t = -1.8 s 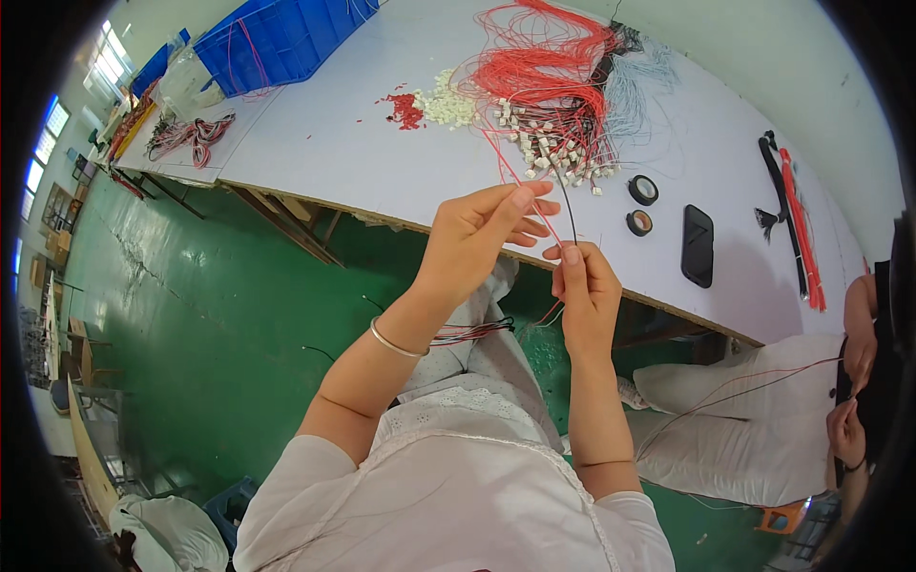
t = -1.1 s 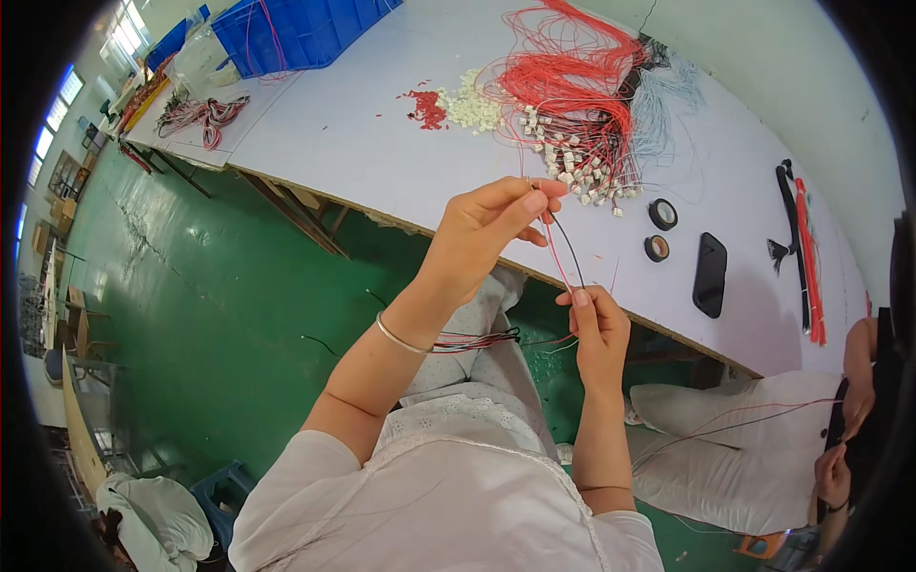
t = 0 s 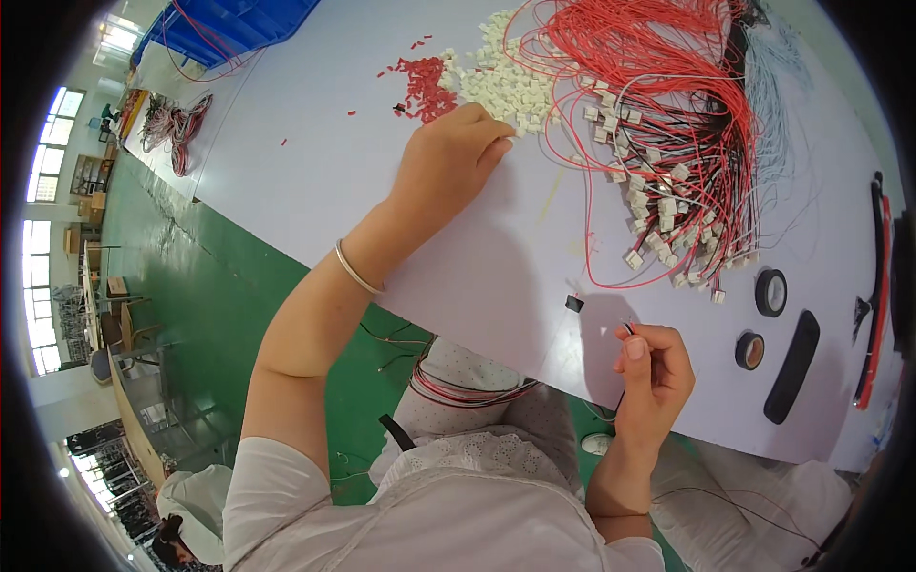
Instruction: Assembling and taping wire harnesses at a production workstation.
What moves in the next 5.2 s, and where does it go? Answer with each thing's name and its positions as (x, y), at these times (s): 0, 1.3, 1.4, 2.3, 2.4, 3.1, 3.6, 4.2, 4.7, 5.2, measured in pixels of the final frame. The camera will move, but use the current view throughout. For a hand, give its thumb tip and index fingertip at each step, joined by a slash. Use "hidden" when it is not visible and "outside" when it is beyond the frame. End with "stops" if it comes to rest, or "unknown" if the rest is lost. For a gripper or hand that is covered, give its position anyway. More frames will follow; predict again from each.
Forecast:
red, black and white wire harness: (479, 399) (566, 541) (568, 537) (546, 512) (537, 512) (541, 522) (530, 545) (533, 547) (532, 533) (535, 532)
small white plastic connector: hidden hidden hidden (576, 443) (582, 466) (602, 493) (586, 497) (581, 495) (584, 475) (595, 477)
left hand: (503, 146)/(506, 137) (337, 213)/(352, 169) (338, 211)/(353, 166) (560, 457)/(583, 427) (568, 479)/(588, 451) (592, 502)/(615, 481) (562, 508)/(603, 482) (559, 504)/(587, 484) (568, 486)/(588, 463) (576, 489)/(596, 466)
right hand: (632, 339)/(625, 336) (707, 473)/(701, 462) (715, 464)/(708, 453) (687, 477)/(676, 458) (669, 478)/(658, 457) (656, 489)/(627, 478) (617, 524)/(605, 512) (612, 521)/(616, 508) (613, 506)/(616, 497) (610, 500)/(611, 489)

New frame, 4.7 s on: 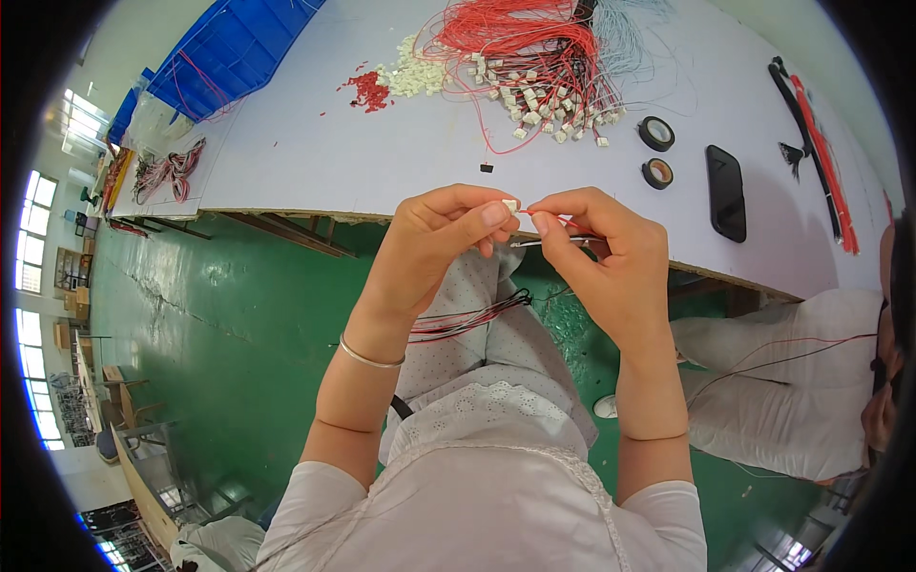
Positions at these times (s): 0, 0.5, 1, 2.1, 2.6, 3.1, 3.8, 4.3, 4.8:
left hand: (497, 209)/(512, 204) (504, 206)/(517, 199) (493, 195)/(510, 189) (484, 209)/(502, 202) (484, 208)/(502, 205) (486, 212)/(500, 205) (491, 215)/(500, 202) (489, 205)/(501, 198) (478, 201)/(497, 196)
right hand: (547, 219)/(545, 211) (541, 215)/(539, 212) (540, 217)/(539, 205) (538, 225)/(541, 221) (541, 219)/(551, 221) (534, 221)/(545, 220) (535, 217)/(547, 217) (527, 214)/(529, 213) (534, 214)/(526, 225)

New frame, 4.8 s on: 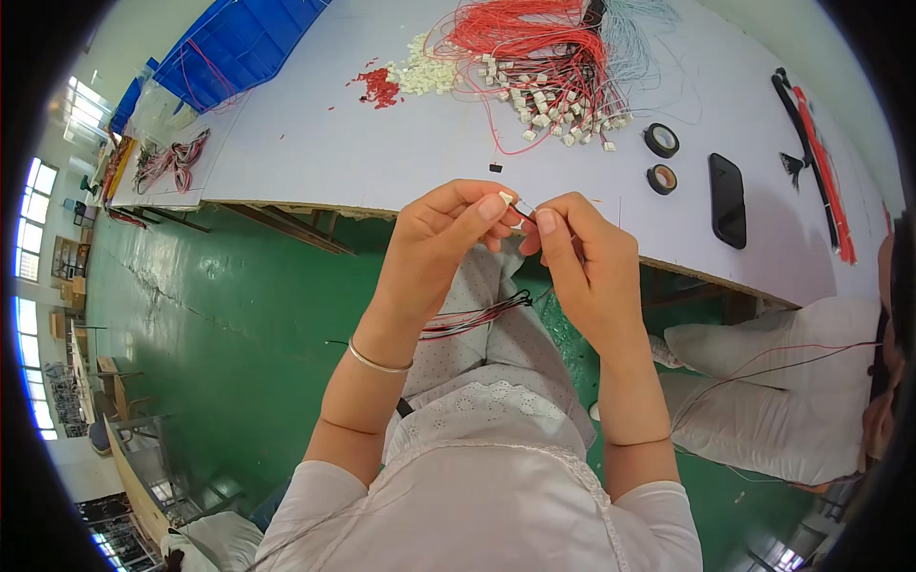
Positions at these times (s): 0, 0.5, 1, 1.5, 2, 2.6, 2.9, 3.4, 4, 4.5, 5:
red, black and white wire harness: (505, 305) (506, 311) (508, 309) (507, 312) (509, 311) (433, 314) (428, 296) (407, 278) (424, 295) (434, 307) (433, 304)
small white plastic connector: (507, 197) (508, 210) (515, 210) (509, 166) (500, 170) (376, 196) (384, 192) (379, 161) (408, 147) (424, 157) (457, 173)
tiny red locking clip: hidden hidden hidden hidden hidden hidden hidden (408, 102) (418, 153) (436, 168) (459, 184)
left hand: (491, 200)/(509, 195) (497, 215)/(509, 203) (500, 205)/(512, 208) (501, 189)/(527, 184) (494, 187)/(508, 183) (376, 203)/(385, 204) (383, 202)/(389, 202) (378, 171)/(387, 169) (408, 161)/(405, 158) (417, 176)/(419, 168) (442, 198)/(444, 181)
right hand: (546, 214)/(536, 225) (543, 229)/(543, 239) (535, 218)/(526, 231) (542, 204)/(512, 211) (528, 219)/(499, 222) (480, 285)/(467, 274) (426, 117)/(426, 109) (412, 100)/(414, 107) (422, 144)/(418, 156) (443, 165)/(441, 150) (460, 184)/(471, 149)

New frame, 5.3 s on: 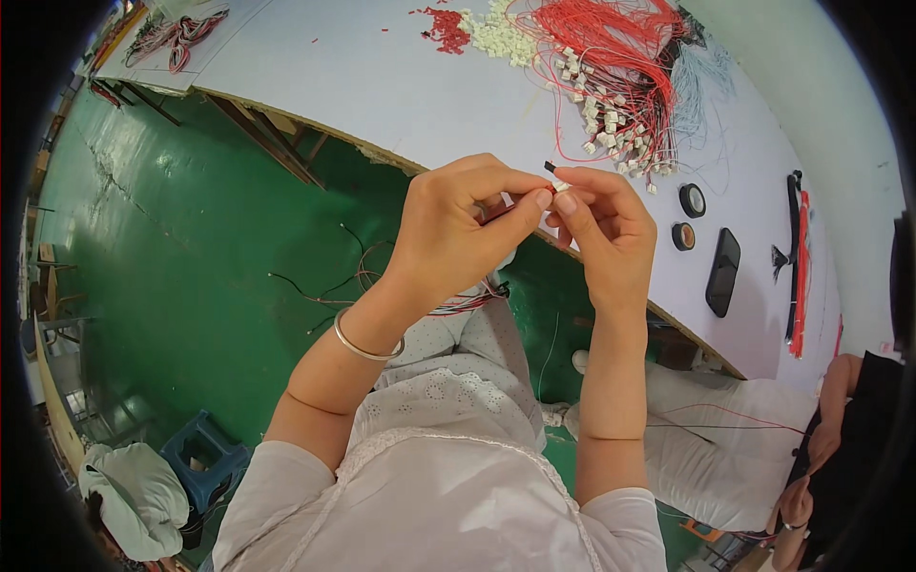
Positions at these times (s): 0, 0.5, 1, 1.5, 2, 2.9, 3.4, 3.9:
red, black and white wire harness: (478, 300) (475, 298) (486, 291) (488, 295) (494, 295) (516, 306) (523, 285) (510, 267)
small white plastic connector: (560, 186) (556, 195) (552, 207) (552, 219) (551, 218) (549, 252) (476, 218) (513, 159)
left hand: (534, 201)/(539, 189) (539, 206)/(538, 200) (533, 218)/(534, 210) (531, 230)/(536, 227) (534, 228)/(540, 220) (529, 249)/(536, 248) (467, 232)/(477, 232) (504, 177)/(513, 171)
right hand: (560, 197)/(558, 171) (563, 205)/(562, 183) (549, 223)/(552, 189) (547, 237)/(553, 203) (546, 240)/(551, 204) (554, 263)/(570, 233) (622, 275)/(624, 262) (685, 258)/(690, 245)

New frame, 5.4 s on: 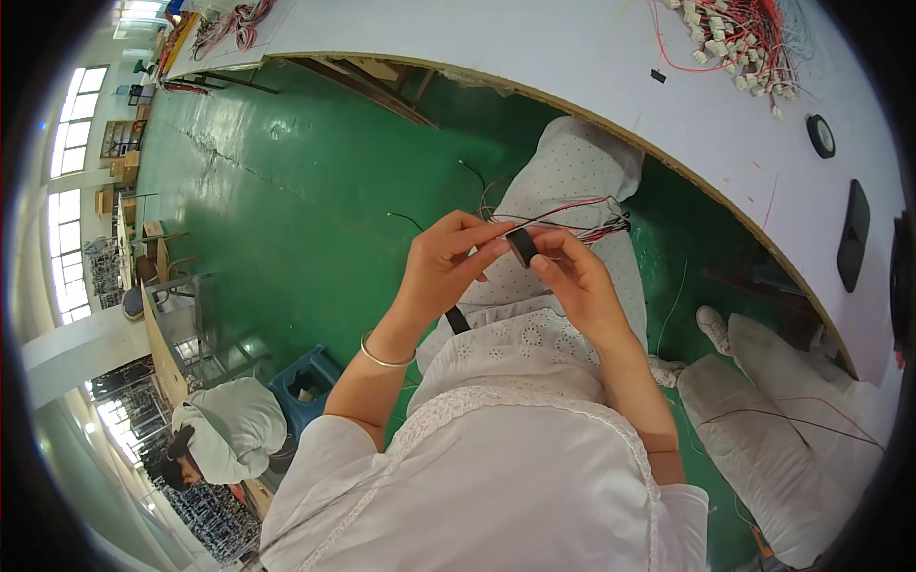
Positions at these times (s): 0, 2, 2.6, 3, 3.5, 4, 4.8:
red, black and white wire harness: (572, 217) (500, 226) (522, 247) (522, 240) (546, 237) (545, 236) (538, 223)
black tape roll with brown core: (522, 247) (508, 253) (511, 216) (517, 201) (536, 258) (541, 200) (552, 256)
left hand: (502, 246)/(510, 224) (483, 217)/(490, 233) (505, 236)/(499, 230) (503, 231)/(500, 233) (510, 247)/(516, 237) (523, 240)/(524, 239) (533, 248)/(546, 245)
right hand: (536, 262)/(530, 246) (515, 230)/(520, 232) (512, 215)/(510, 227) (528, 208)/(520, 208) (564, 235)/(564, 236) (556, 205)/(554, 231) (556, 228)/(561, 258)

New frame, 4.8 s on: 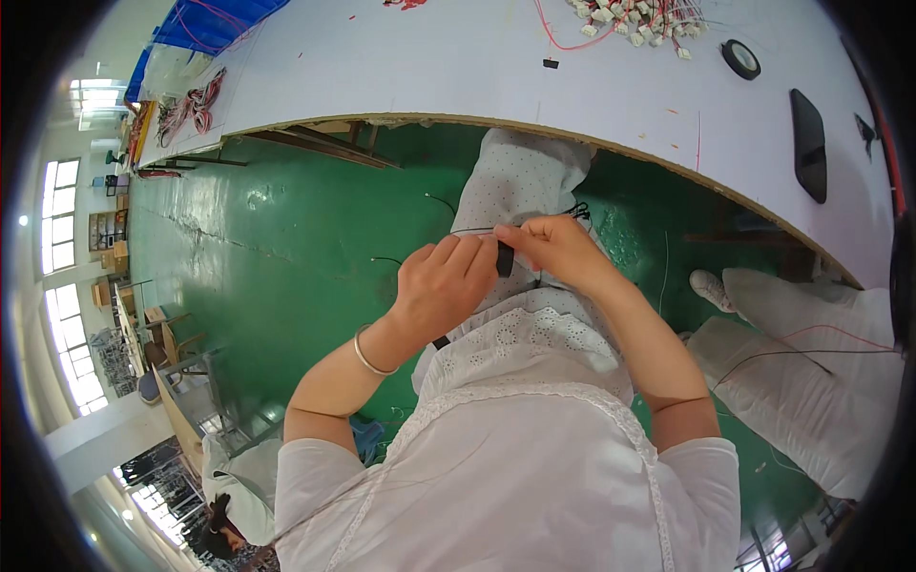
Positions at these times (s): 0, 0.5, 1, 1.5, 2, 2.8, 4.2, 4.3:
red, black and white wire harness: (481, 232) (497, 236) (511, 237) (513, 227) (498, 235) (531, 226) (569, 225) (574, 222)
black tape roll with brown core: (504, 259) (518, 269) (534, 276) (526, 258) (531, 256) (544, 268) (562, 282) (569, 272)
left hand: (481, 255)/(489, 249) (492, 272)/(501, 261) (494, 265)/(501, 282) (503, 257)/(514, 241) (517, 270)/(535, 272) (533, 259)/(530, 254) (551, 259)/(552, 264) (553, 253)/(551, 249)
right hand: (500, 231)/(515, 258) (508, 239)/(522, 258) (547, 250)/(535, 264) (522, 234)/(538, 261) (552, 263)/(542, 257) (542, 240)/(548, 249) (597, 273)/(593, 264) (595, 255)/(602, 260)

